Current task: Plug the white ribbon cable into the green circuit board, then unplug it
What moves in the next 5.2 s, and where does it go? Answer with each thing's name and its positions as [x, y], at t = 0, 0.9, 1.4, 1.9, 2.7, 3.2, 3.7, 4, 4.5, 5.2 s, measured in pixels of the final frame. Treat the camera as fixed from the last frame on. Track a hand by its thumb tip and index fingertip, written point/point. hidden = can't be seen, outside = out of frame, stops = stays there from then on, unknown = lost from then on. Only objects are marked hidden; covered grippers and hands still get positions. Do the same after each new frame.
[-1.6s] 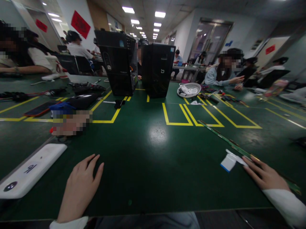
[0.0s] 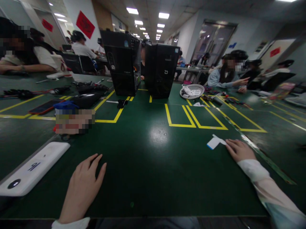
white ribbon cable: [217, 140] [122, 179] stops
long green circuit board: [244, 137] [244, 137] [244, 137] [245, 137] [242, 146] [236, 143] [226, 143] [204, 138] [158, 133] [146, 133]
right hand: [226, 145]/[225, 141] [139, 177]/[133, 163] [172, 142]/[171, 132] [236, 139]/[245, 142] [252, 155]/[264, 157] [266, 157]/[277, 159] [263, 149]/[269, 149] [239, 144]/[239, 140] [194, 142]/[190, 134] [165, 146]/[162, 136]

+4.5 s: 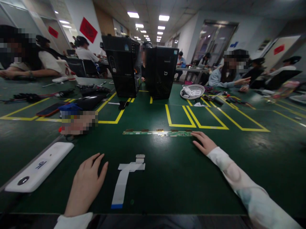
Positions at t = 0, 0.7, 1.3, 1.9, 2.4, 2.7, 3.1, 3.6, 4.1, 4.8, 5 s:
white ribbon cable: [123, 177] [123, 177] [123, 177] [130, 177] [147, 162] [147, 161] [147, 161] [147, 161] [147, 161] [147, 160] [145, 160]
long green circuit board: [158, 133] [145, 133] [144, 135] [144, 134] [141, 133] [139, 135] [139, 135] [139, 135] [140, 135] [140, 137] [141, 139]
left hand: [107, 163]/[103, 155] [108, 164]/[103, 155] [109, 164]/[105, 154] [147, 173]/[150, 159] [161, 161]/[161, 150] [160, 164]/[160, 151] [160, 164]/[160, 150] [160, 162]/[161, 150] [162, 162]/[160, 150] [160, 157]/[158, 146] [151, 159]/[153, 150]
right hand: [194, 142]/[190, 134] [165, 146]/[163, 136] [163, 148]/[162, 139] [164, 149]/[162, 139] [164, 150]/[161, 139] [163, 155]/[160, 142] stops

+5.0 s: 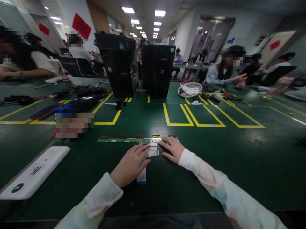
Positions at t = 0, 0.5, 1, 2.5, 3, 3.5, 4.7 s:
white ribbon cable: [143, 162] [143, 162] [143, 161] hidden hidden [227, 136] [217, 135]
long green circuit board: [138, 141] [138, 140] [138, 141] hidden hidden [241, 137] [241, 133]
left hand: [149, 160]/[152, 150] [116, 175]/[121, 161] [119, 169]/[122, 157] stops
right hand: [162, 154]/[158, 142] [162, 153]/[158, 142] [154, 157]/[149, 147] unknown

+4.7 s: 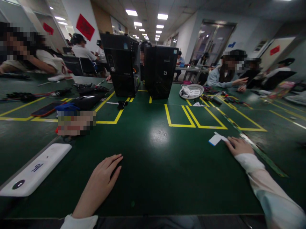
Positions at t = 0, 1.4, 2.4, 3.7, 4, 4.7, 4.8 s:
white ribbon cable: [219, 137] [122, 170] stops
long green circuit board: [243, 135] [243, 135] [240, 137] [232, 139] [229, 140] [204, 136] [190, 135]
left hand: [121, 168]/[123, 157] [111, 162]/[112, 154] stops
right hand: [226, 141]/[227, 138] [155, 149]/[153, 137] [233, 139]/[241, 142] [261, 151]/[264, 152] [261, 144]/[261, 146] [234, 143]/[234, 141] [221, 142]/[221, 139]

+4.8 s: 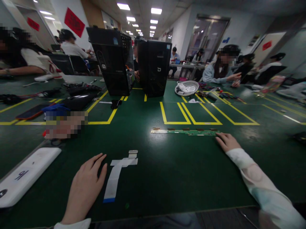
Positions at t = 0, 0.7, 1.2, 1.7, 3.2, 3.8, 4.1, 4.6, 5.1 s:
white ribbon cable: [116, 170] [116, 170] [116, 170] [116, 170] [147, 163] [147, 160] stops
long green circuit board: [185, 132] [142, 133] [140, 133] [137, 137] stops
left hand: [107, 165]/[104, 156] [107, 165]/[105, 155] [107, 165]/[105, 155] [107, 164]/[105, 155] [157, 161]/[159, 152] [159, 162]/[158, 148] stops
right hand: [216, 138]/[216, 135] [181, 143]/[177, 136] [164, 143]/[161, 135] [161, 148]/[159, 137] [162, 149]/[159, 140] stops

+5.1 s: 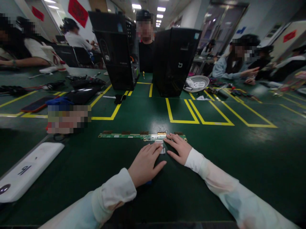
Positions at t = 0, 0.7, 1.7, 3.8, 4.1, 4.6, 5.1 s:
white ribbon cable: [151, 159] [147, 160] [148, 160] [247, 150] [243, 141] [239, 137] [235, 133]
long green circuit board: [142, 137] [142, 137] [143, 137] [265, 152] [260, 142] [255, 138] [251, 135]
left hand: [165, 162]/[164, 148] [139, 169]/[139, 156] [123, 165]/[121, 153] stops
right hand: [168, 152]/[164, 140] [167, 151]/[163, 139] [160, 157]/[156, 145] [255, 162]/[259, 158] [247, 149]/[253, 151] unknown

